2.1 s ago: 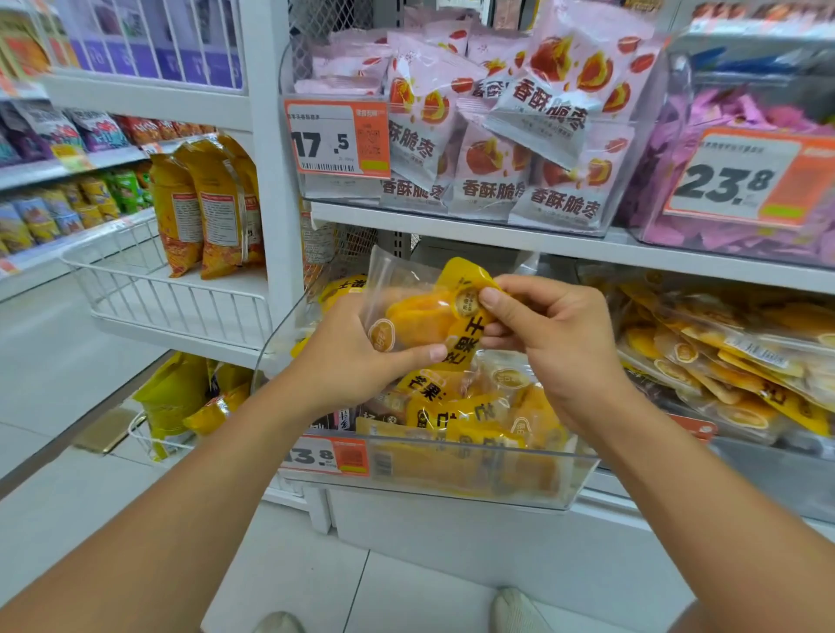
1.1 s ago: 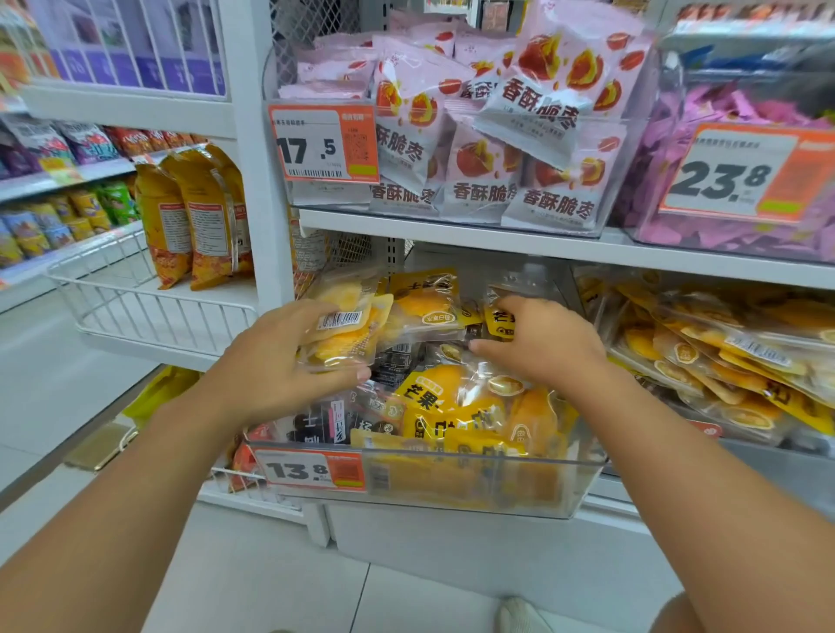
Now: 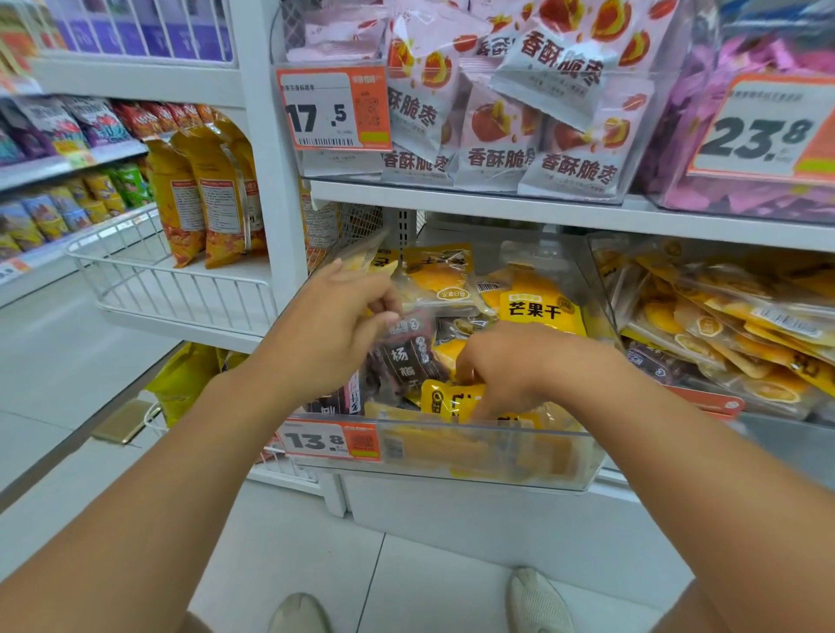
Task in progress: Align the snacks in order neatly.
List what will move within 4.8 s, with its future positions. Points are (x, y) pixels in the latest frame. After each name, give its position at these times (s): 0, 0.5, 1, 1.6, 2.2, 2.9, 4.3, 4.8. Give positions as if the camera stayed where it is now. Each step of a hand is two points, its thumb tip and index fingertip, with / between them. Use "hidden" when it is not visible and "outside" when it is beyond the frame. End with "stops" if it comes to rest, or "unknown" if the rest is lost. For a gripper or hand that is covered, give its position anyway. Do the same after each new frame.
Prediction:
bunch of pale-backed mango packets: (363, 265) (346, 298) stops
stack of yellow dried mango packets: (470, 392) (475, 390) (499, 351) (529, 266) (543, 283) (782, 325) (664, 306) (664, 306)
left hand: (391, 311)/(394, 316) (411, 377)/(410, 366) (417, 352)/(430, 342) (522, 304)/(495, 249) (532, 297)/(527, 262) (707, 283)/(718, 303) (608, 310)/(602, 293) (469, 373)/(443, 356)
right hand: (468, 420)/(484, 396) (473, 385)/(512, 387) (504, 308)/(501, 304) (563, 211)/(557, 202) (530, 279)/(542, 244) (789, 314)/(753, 311) (631, 314)/(634, 310) (498, 387)/(439, 333)

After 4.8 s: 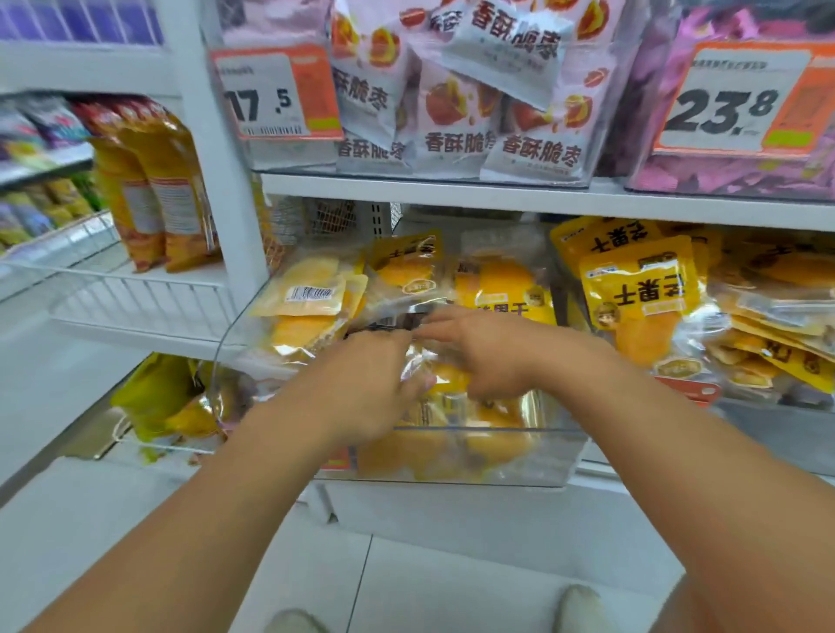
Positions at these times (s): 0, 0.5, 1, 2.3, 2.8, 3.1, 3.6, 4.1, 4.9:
bunch of pale-backed mango packets: (311, 304) (311, 304) (311, 304) (304, 285) (332, 287) (340, 282) (342, 279) (355, 280) (360, 283)
yellow dried mango packet: (504, 290) (482, 327) (515, 313) (488, 315) (488, 315) (488, 315) (488, 315) (488, 315) hidden
clear packet of dark dried fruit: hidden hidden hidden (352, 368) (360, 326) (356, 345) (351, 344) (369, 362) (385, 375)
left hand: (438, 372)/(413, 355) (437, 433)/(417, 406) (392, 418)/(393, 386) (349, 381)/(358, 312) (331, 359)/(336, 299) (351, 367)/(349, 295) (370, 363)/(356, 300) (358, 344)/(356, 316) (347, 365)/(359, 353)
right hand: (471, 385)/(409, 330) (440, 370)/(425, 340) (415, 382)/(425, 363) (343, 413)/(361, 380) (394, 309)/(412, 310) (417, 332)/(411, 338) (373, 349)/(364, 342) (394, 399)/(416, 370) (433, 357)/(426, 351)

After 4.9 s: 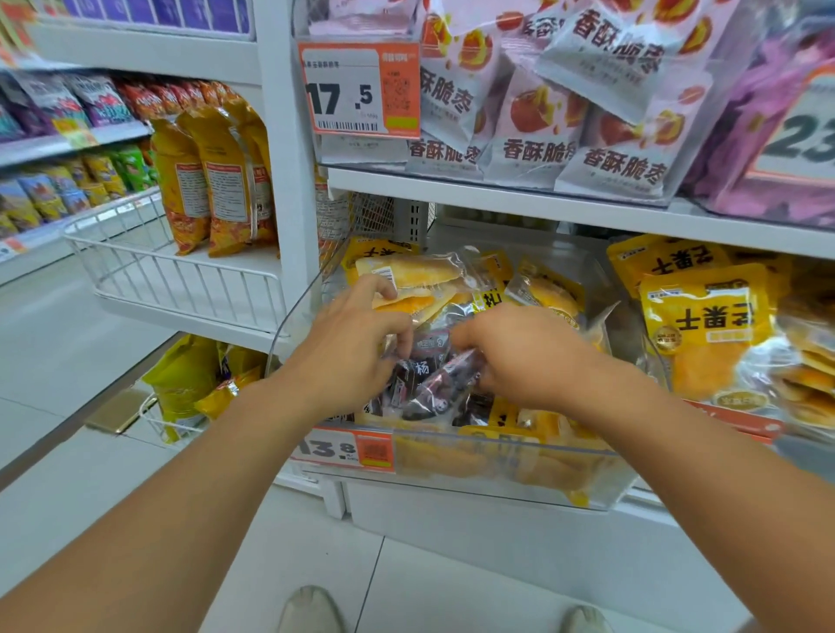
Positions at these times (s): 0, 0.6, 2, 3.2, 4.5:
bunch of pale-backed mango packets: (415, 285) (405, 284) (409, 289) (412, 298) (392, 292)
clear packet of dark dried fruit: (441, 381) (429, 372) (416, 374) (420, 376) (466, 394)
pair of yellow dried mango packets: (444, 450) (444, 450) (444, 450) (446, 454) (440, 281)
left hand: (395, 366)/(411, 356) (420, 366)/(411, 357) (412, 354)/(377, 354) (417, 416)/(408, 385) (379, 270)/(368, 267)
right hand: (483, 365)/(480, 359) (426, 369)/(467, 353) (485, 350)/(493, 349) (447, 452)/(445, 442) (473, 312)/(463, 289)

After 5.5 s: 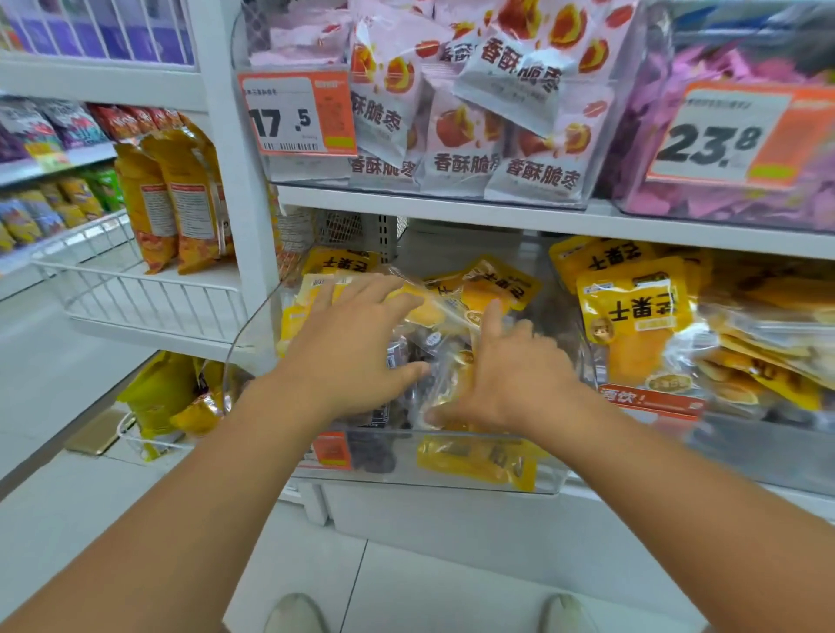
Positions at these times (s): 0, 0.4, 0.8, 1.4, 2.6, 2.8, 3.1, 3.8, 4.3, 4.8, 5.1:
yellow dried mango packet: (492, 290) (492, 290) (480, 290) (473, 289) hidden hidden hidden hidden hidden hidden hidden
bunch of pale-backed mango packets: (342, 295) (341, 292) (335, 296) (332, 296) (313, 275) (313, 275) (303, 269) hidden hidden hidden hidden
pair of yellow dried mango packets: (428, 309) (420, 301) (401, 308) (402, 307) (410, 290) (410, 290) (410, 290) (410, 290) (410, 290) hidden hidden
yellow dried mango packet: hidden hidden hidden hidden (339, 321) (356, 322) (361, 343) (352, 337) (352, 331) (332, 371) hidden
bunch of clear and yellow mango packets: hidden hidden (468, 395) (468, 395) (468, 395) (468, 395) (468, 395) (459, 403) (489, 388) (394, 319) (351, 309)
left hand: (435, 364)/(424, 292) (438, 341)/(437, 310) (357, 321)/(371, 323) (432, 356)/(416, 309) (276, 256)/(304, 273) (360, 317)/(356, 301) (362, 328)/(362, 279) (399, 380)/(383, 315) (394, 330)/(386, 313) (304, 285)/(327, 276) (401, 368)/(386, 276)
right hand: (418, 416)/(496, 299) (418, 405)/(464, 304) (486, 352)/(505, 335) (494, 324)/(490, 330) (375, 340)/(325, 344) (344, 382)/(342, 402) (434, 337)/(414, 330) (464, 428)/(468, 362) (462, 382)/(499, 361) (400, 287)/(410, 301) (379, 254)/(380, 289)

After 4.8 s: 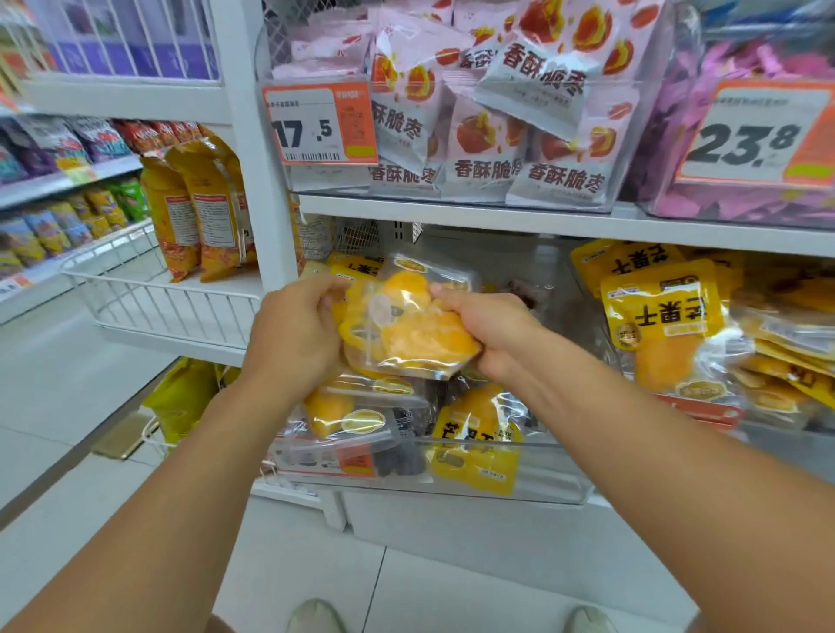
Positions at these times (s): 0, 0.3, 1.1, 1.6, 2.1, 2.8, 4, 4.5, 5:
stack of yellow dried mango packets: (663, 322) (663, 322) (663, 322) (663, 322) (663, 322) (663, 322) (663, 322) (701, 282) (719, 291)
yellow dried mango packet: (352, 378) hidden hidden hidden hidden (394, 353) stops
bunch of clear and yellow mango packets: (415, 326) (373, 317) (399, 330) (405, 323) (398, 325) (437, 340) (827, 347) outside outside
left hand: (325, 293)/(348, 283) (423, 376)/(407, 283) (402, 314)/(418, 287) (436, 369)/(397, 266) (430, 353)/(384, 277) (432, 396)/(436, 290) (804, 420)/(810, 288) outside/(759, 281) outside/(790, 309)
right hand: (420, 294)/(430, 307) (399, 260)/(399, 295) (480, 346)/(474, 297) (517, 287)/(535, 251) (455, 261)/(432, 305) (563, 223)/(451, 288) (783, 333)/(726, 318) (826, 285)/(832, 301) outside

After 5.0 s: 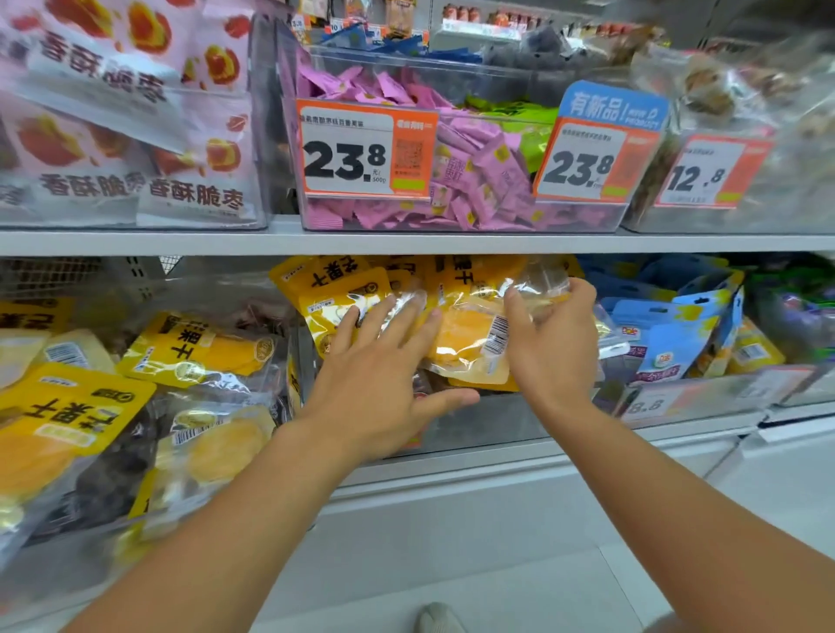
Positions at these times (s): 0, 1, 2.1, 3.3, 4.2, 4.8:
stack of yellow dried mango packets: (342, 300) (326, 291) (325, 285) (358, 302) (383, 374) (380, 386)
bunch of clear and yellow mango packets: (476, 333) (459, 305) (473, 296) (409, 337) (379, 301) (366, 306)
left hand: (470, 381)/(443, 300) (438, 322)/(417, 278) (459, 286)/(442, 248) (394, 379)/(354, 280) (388, 342)/(339, 289) (378, 349)/(350, 266)
right hand: (515, 284)/(567, 280) (463, 326)/(490, 278) (516, 280)/(513, 279) (431, 364)/(433, 297) (427, 350)/(413, 286) (394, 422)/(381, 342)

